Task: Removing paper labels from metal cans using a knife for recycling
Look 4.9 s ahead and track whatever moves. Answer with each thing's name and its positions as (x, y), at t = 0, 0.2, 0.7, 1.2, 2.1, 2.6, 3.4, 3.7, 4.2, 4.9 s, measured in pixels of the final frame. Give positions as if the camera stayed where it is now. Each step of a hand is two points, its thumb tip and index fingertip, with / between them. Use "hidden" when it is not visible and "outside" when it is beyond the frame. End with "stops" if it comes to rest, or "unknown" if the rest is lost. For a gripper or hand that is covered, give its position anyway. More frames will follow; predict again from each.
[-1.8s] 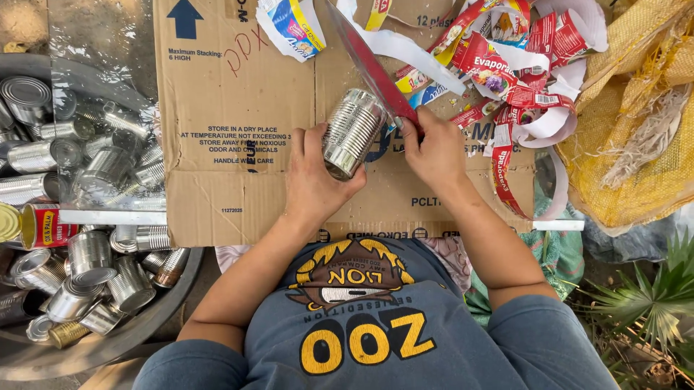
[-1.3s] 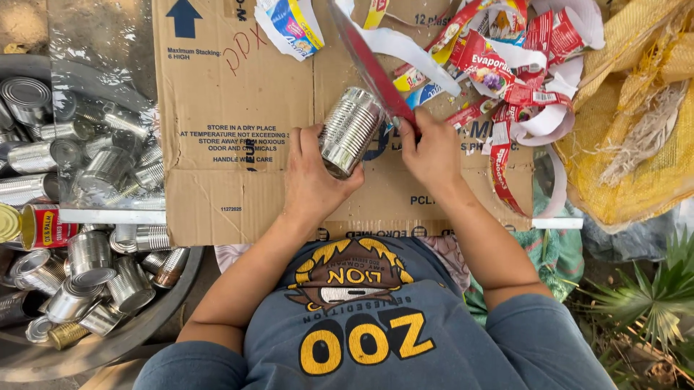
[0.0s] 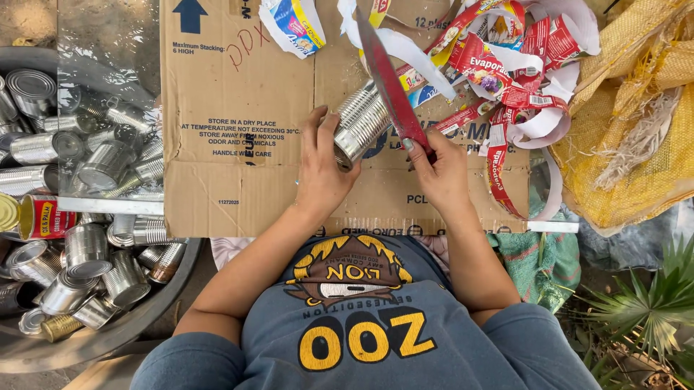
bare ribbed silver tin can: (361, 125) (365, 128) (373, 125) (379, 126) (381, 126) (378, 124) stops
red kitchen knife: (398, 104) (397, 111) (378, 156) (384, 154) (385, 146) (380, 145) (376, 149) (383, 143) stops
left hand: (357, 162)/(337, 114) (370, 170)/(343, 113) (379, 168)/(345, 116) (378, 175)/(354, 122) (377, 174)/(356, 126) (374, 173)/(356, 129) (375, 170)/(353, 117) (379, 173)/(353, 124) stops
right hand: (410, 140)/(414, 155) (407, 148)/(409, 144) (408, 177)/(400, 164) (415, 176)/(407, 161) (414, 171)/(408, 154) (412, 170)/(403, 155) (406, 172)/(398, 158) (408, 166)/(402, 152) stops

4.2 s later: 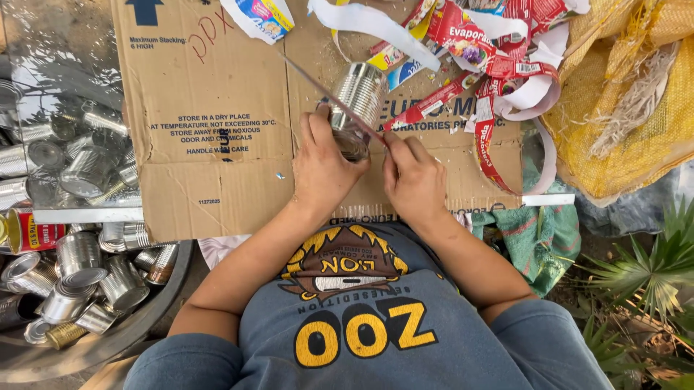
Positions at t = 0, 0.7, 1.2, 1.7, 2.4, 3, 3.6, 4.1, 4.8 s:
red kitchen knife: (360, 124) (357, 128) (353, 131) (350, 125) (354, 128) (369, 103) (391, 91) (418, 81) (421, 85)
right hand: (389, 149)/(383, 135) (387, 153)/(381, 140) (386, 154)/(379, 141) (385, 154)/(380, 140) (387, 152)/(379, 138) (388, 143)/(383, 136) (409, 115)/(402, 107) (412, 113)/(432, 86) (367, 118)/(367, 118)

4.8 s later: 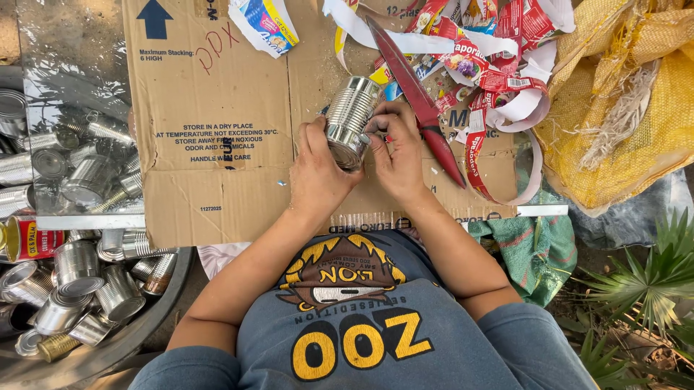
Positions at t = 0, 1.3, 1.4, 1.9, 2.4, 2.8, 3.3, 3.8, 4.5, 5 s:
red kitchen knife: (419, 102) (419, 102) (419, 102) (419, 102) (414, 99) (416, 100) (433, 101) (380, 119) (387, 110) (375, 112)
left hand: (355, 165)/(323, 116) (355, 164)/(322, 115) (355, 163)/(322, 115) (356, 165)/(323, 118) (360, 163)/(319, 116) (374, 168)/(324, 115) (363, 171)/(332, 113) (356, 171)/(334, 116) stops
right hand: (366, 131)/(366, 130) (375, 123)/(373, 125) (366, 130)/(369, 127) (366, 127)/(362, 130) (418, 117)/(414, 120) (425, 141)/(432, 113) (438, 144)/(436, 130) (407, 142)/(401, 130) (408, 131)/(403, 120) (400, 134)/(395, 123)

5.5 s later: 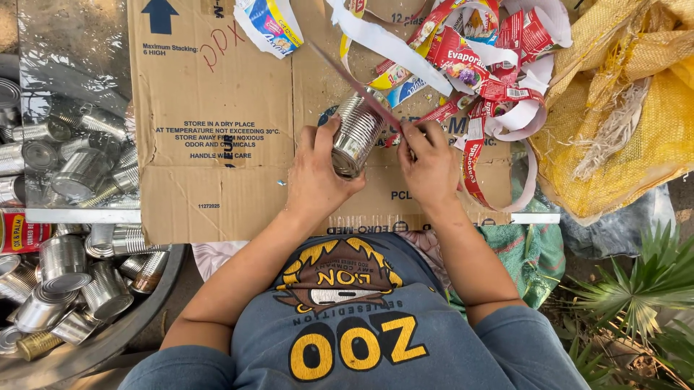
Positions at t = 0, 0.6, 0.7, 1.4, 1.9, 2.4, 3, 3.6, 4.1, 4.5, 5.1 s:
red kitchen knife: (383, 113) (389, 114) (386, 118) (396, 115) (398, 116) (395, 115) (386, 115) (396, 117) (383, 113) (391, 114) (385, 112)

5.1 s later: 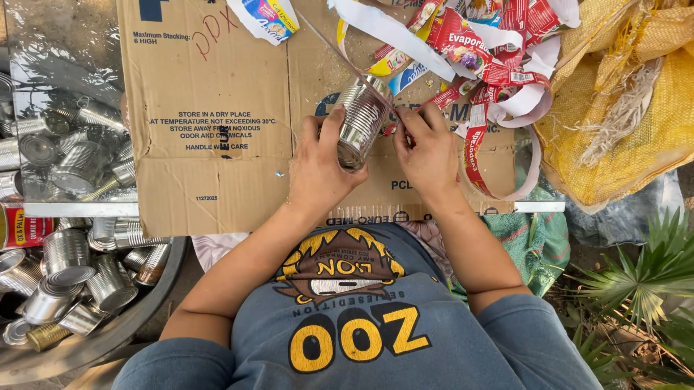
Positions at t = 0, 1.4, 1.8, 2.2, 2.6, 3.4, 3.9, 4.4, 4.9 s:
red kitchen knife: (383, 100) (394, 94) (412, 81) (391, 84) (388, 84) (389, 83) (393, 78) (390, 81) (384, 79)
left hand: (358, 165)/(340, 107) (359, 164)/(342, 107) (358, 166)/(339, 113) (355, 170)/(340, 112) (352, 169)/(340, 112) (353, 167)/(341, 111) (354, 167)/(342, 111) (354, 166)/(344, 109) (342, 163)/(338, 103)
right hand: (402, 121)/(395, 111) (406, 113)/(400, 102) (402, 106)/(428, 44) (376, 128)/(383, 71) (376, 124)/(381, 78) (377, 124)/(382, 74) (378, 121)/(386, 67) (378, 118)/(382, 72) (376, 119)/(376, 76)

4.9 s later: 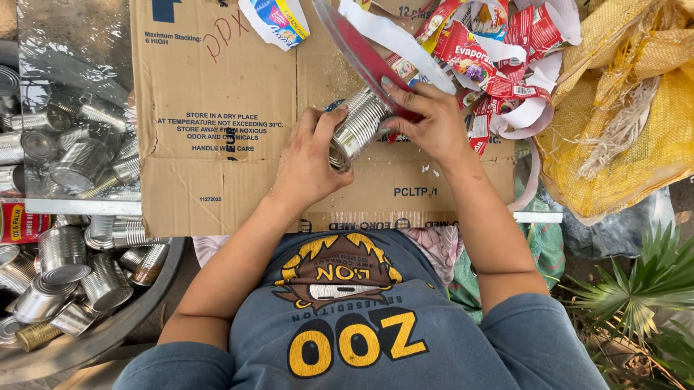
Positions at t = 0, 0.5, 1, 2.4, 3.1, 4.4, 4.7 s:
bare ribbed silver tin can: (356, 126) (350, 122) (347, 118) (333, 123) (300, 133) outside hidden
red kitchen knife: (388, 89) (377, 86) (379, 87) (410, 113) stops
left hand: (343, 168)/(343, 110) (329, 161)/(333, 95) (334, 158)/(330, 94) (324, 126)/(296, 70) (288, 181)/(259, 125) (31, 266)/outside (107, 211)/(60, 190)
right hand: (379, 127)/(381, 86) (375, 132)/(371, 88) (375, 121)/(371, 87) (382, 131)/(377, 106) (345, 141)/(336, 109) (262, 192)/(242, 178) (342, 169)/(326, 153)

